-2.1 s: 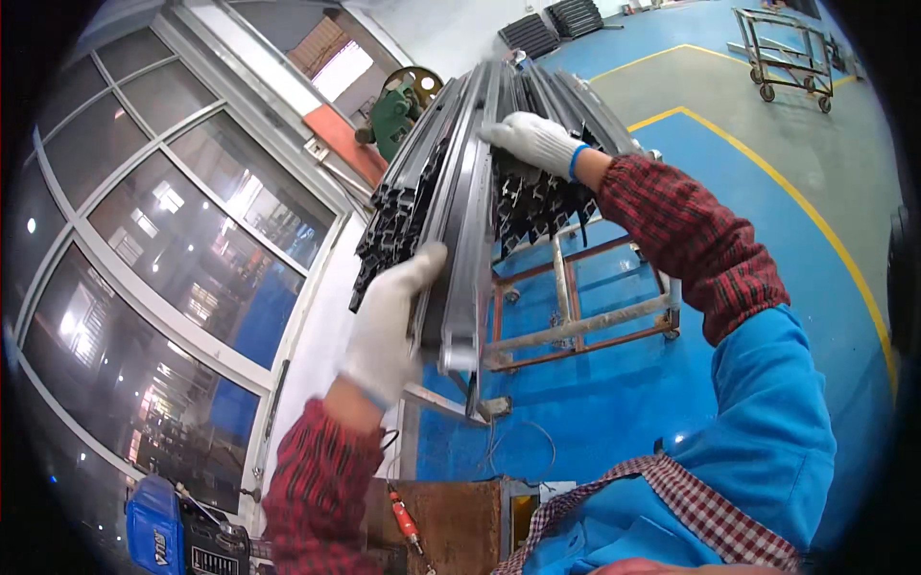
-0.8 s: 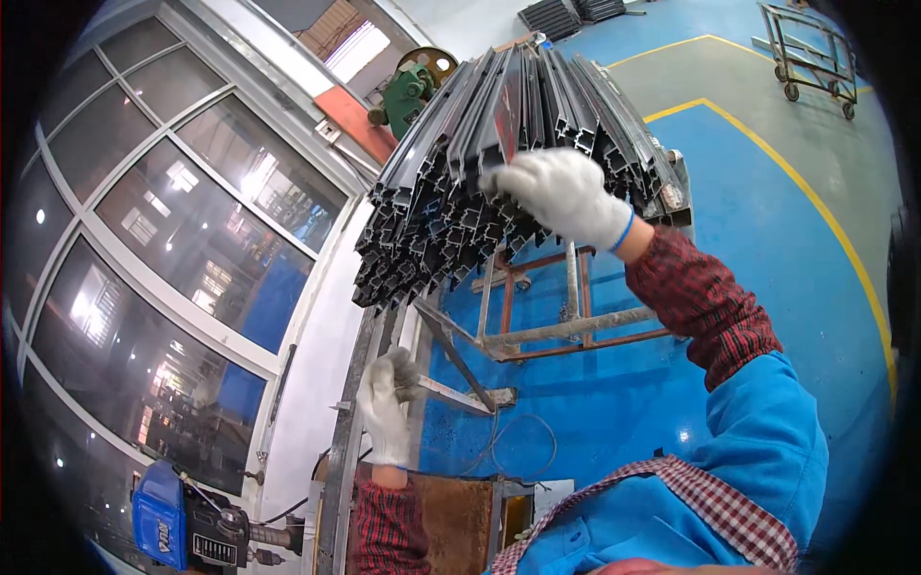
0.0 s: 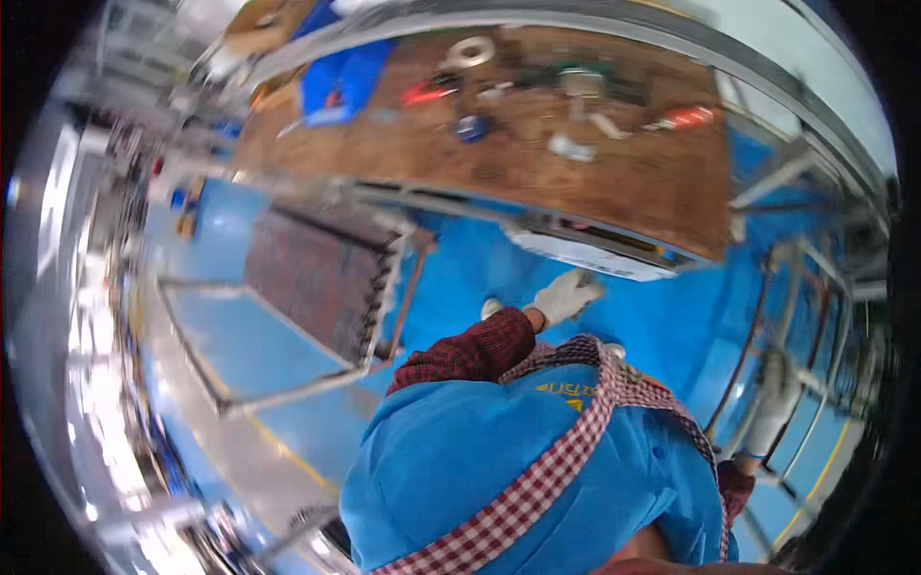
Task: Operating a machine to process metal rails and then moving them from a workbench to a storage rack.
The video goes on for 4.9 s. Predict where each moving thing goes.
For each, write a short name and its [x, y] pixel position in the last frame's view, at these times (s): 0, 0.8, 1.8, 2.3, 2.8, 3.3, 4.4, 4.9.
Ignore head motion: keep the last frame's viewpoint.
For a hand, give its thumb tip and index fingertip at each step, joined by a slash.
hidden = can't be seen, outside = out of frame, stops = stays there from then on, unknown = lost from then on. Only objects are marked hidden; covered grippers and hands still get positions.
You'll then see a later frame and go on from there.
long dark metal rail: hidden [340, 218] [350, 228] [367, 227] [410, 250] [443, 315] [552, 123] [557, 80]
left hand: [592, 288]/[589, 292] [407, 259]/[413, 263] [392, 258]/[398, 257] [427, 300]/[438, 299] [418, 263]/[429, 259] [384, 307]/[392, 303] [440, 49]/[422, 30] [474, 37]/[465, 13]
right hand: [779, 353]/[780, 337] [499, 314]/[509, 314] [367, 267]/[358, 246] [440, 274]/[422, 246] [518, 325]/[501, 292] [596, 360]/[586, 319] [726, 300]/[721, 312] [784, 213]/[770, 191]

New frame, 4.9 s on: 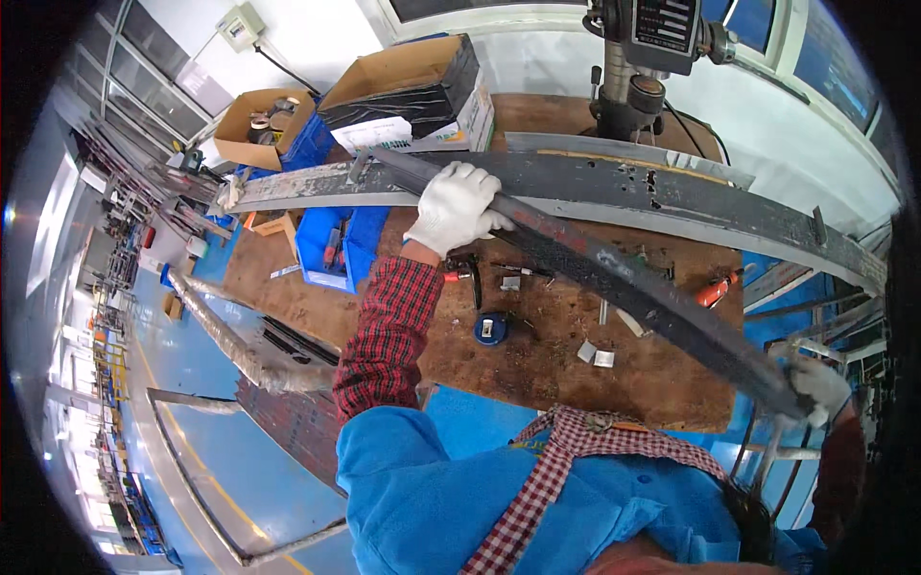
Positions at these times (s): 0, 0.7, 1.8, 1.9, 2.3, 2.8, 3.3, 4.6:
long dark metal rail: [583, 260] [605, 182] [665, 179] [663, 179] [636, 169] [633, 177] [618, 174] [626, 172]
drill press feed lever: [771, 81] [771, 81] [771, 81] [771, 81] [771, 81] [765, 68] [759, 55] hidden
left hand: [502, 222]/[493, 189] [500, 168]/[477, 148] [507, 166]/[492, 142] [506, 166]/[491, 142] [473, 164]/[462, 139] [477, 170]/[466, 146] [531, 171]/[527, 141] [551, 162]/[548, 142]
right hand: [787, 403]/[779, 376] [786, 229]/[784, 204] [762, 208]/[771, 185] [763, 208]/[772, 185] [769, 211]/[774, 186] [774, 218]/[775, 191] [803, 44]/[783, 34] unknown

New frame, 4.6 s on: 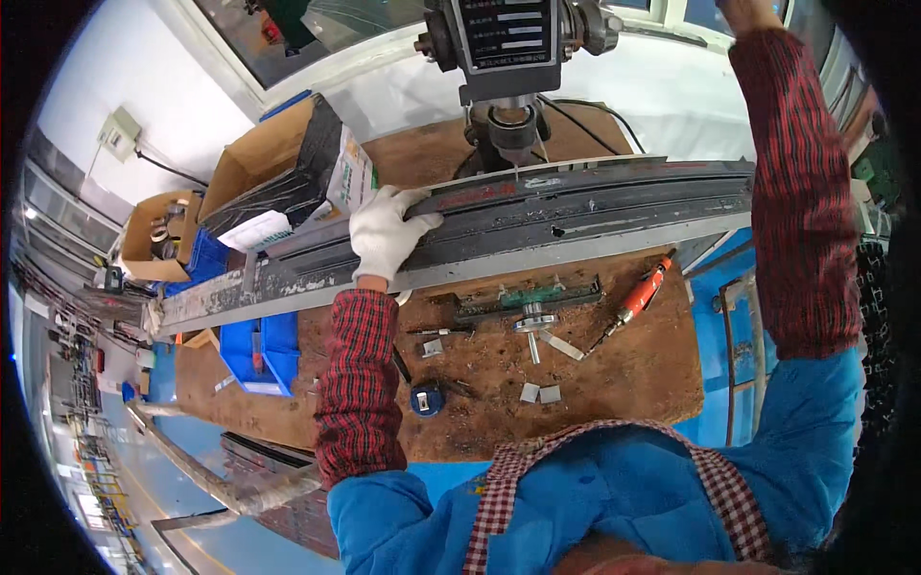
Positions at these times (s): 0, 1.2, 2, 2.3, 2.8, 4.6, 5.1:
drill press feed lever: hidden [650, 79] [635, 86] [659, 73] [640, 90] [625, 92] [673, 4]
left hand: [429, 219]/[421, 196] [442, 212]/[428, 190] [439, 215]/[427, 192] [438, 212]/[426, 189] [457, 182]/[445, 181] [458, 186]/[454, 179] [459, 184]/[450, 190]

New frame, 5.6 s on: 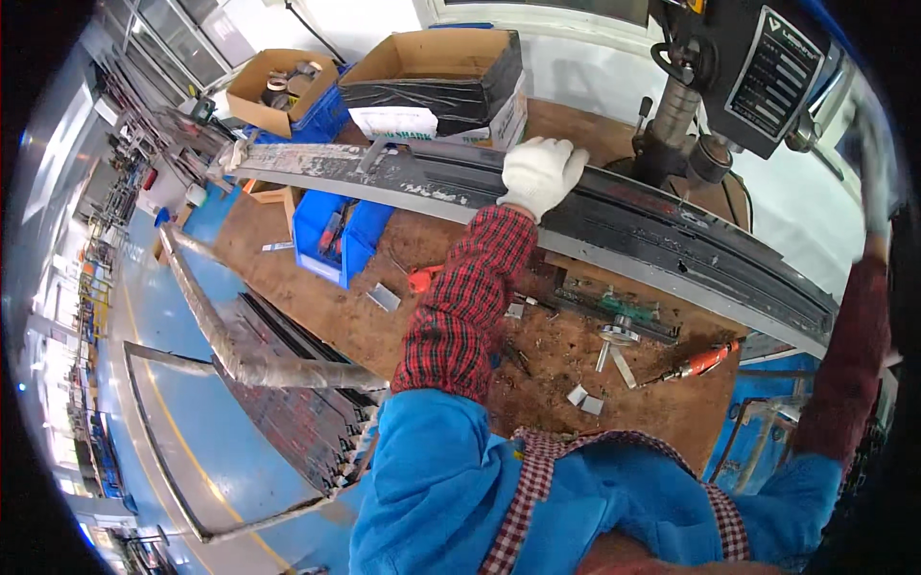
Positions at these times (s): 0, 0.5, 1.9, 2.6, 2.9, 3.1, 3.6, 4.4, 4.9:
long dark metal rail: [633, 201] [601, 196] [631, 210] stops
drill press feed lever: [832, 165] hidden hidden hidden [846, 169] [843, 173] [806, 192] [780, 185] [793, 153]
left hand: [565, 157]/[552, 163] [530, 137]/[515, 143] [524, 184]/[511, 161] [523, 183]/[510, 160] [522, 183]/[505, 160] [524, 180]/[505, 159] [526, 183]/[507, 160] stops
right hand: [823, 146]/[814, 122] [795, 303]/[802, 272] [775, 272]/[788, 239] unknown

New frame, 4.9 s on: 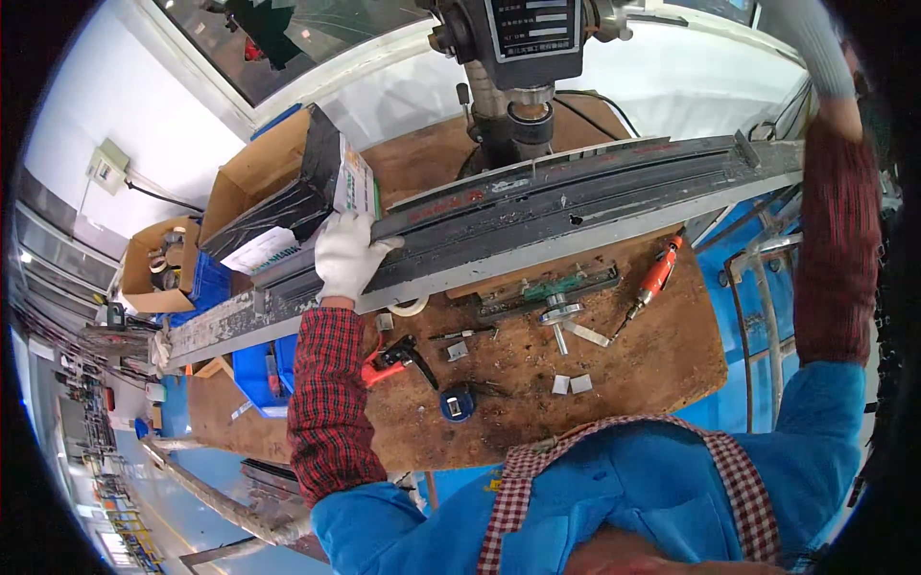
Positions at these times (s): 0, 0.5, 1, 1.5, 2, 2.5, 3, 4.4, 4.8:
long dark metal rail: [507, 198] [486, 207] [572, 283] [777, 268] hidden hidden hidden hidden hidden
drill press feed lever: [626, 38] outside outside outside outside hidden hidden hidden hidden
left hand: [400, 236]/[374, 224] [370, 268]/[346, 248] [441, 449]/[404, 418] [508, 422]/[502, 371] [786, 476]/[812, 417] unknown
right hand: outside [704, 84]/[681, 51] [534, 385]/[526, 390] [673, 392]/[661, 397] unknown

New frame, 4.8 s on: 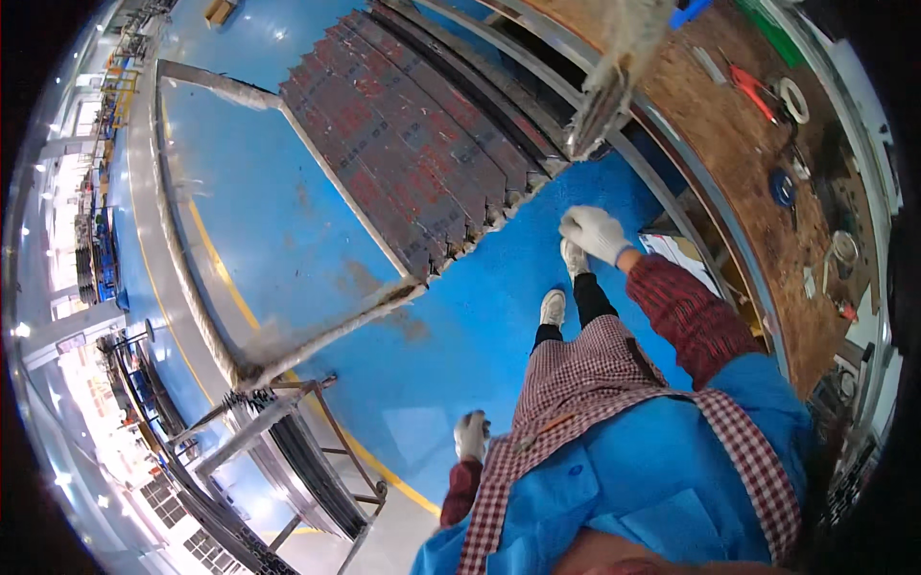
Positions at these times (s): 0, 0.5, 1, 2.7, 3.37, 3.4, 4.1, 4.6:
long dark metal rail: [472, 83] [485, 102] [489, 102] [495, 132] [621, 330] [632, 345] [818, 277] [854, 216]
left hand: [478, 413]/[483, 416] [537, 421]/[539, 427] [524, 415]/[531, 415] [472, 155]/[461, 121] [537, 224]/[547, 212] [536, 240]/[547, 227] [779, 132]/[828, 60] [802, 80]/[812, 50]
right hand: [562, 230]/[568, 227] [533, 185]/[544, 186] [537, 177]/[544, 169] [610, 323]/[621, 310] [674, 479]/[681, 475] [680, 481]/[687, 476] [840, 418]/[855, 411] unknown

